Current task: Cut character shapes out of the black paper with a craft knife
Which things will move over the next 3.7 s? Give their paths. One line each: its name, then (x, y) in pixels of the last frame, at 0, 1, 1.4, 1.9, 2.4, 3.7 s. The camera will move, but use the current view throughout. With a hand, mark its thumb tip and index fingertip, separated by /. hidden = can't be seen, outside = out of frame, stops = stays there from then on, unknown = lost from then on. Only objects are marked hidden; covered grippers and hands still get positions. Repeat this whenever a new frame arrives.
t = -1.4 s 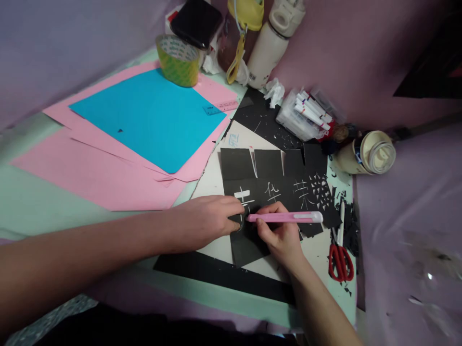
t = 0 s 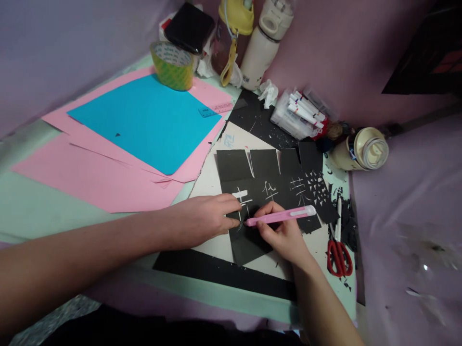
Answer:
pink pen-style craft knife: (281, 216) (280, 217) (280, 217) (281, 218) (280, 218) (286, 224)
left hand: (226, 223)/(235, 228) (225, 222)/(238, 229) (226, 222)/(238, 229) (227, 223)/(238, 230) (226, 223)/(237, 229) (234, 207)/(235, 167)

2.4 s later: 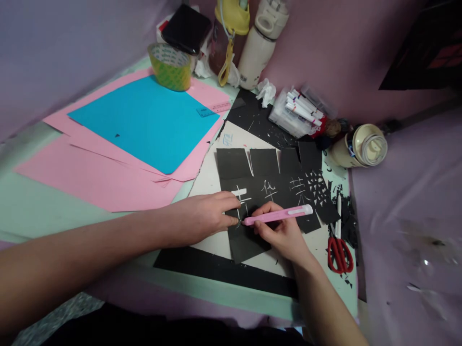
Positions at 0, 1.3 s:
left hand: (225, 221)/(237, 227) (233, 204)/(233, 165)
right hand: (254, 221)/(255, 221) (262, 219)/(262, 215)

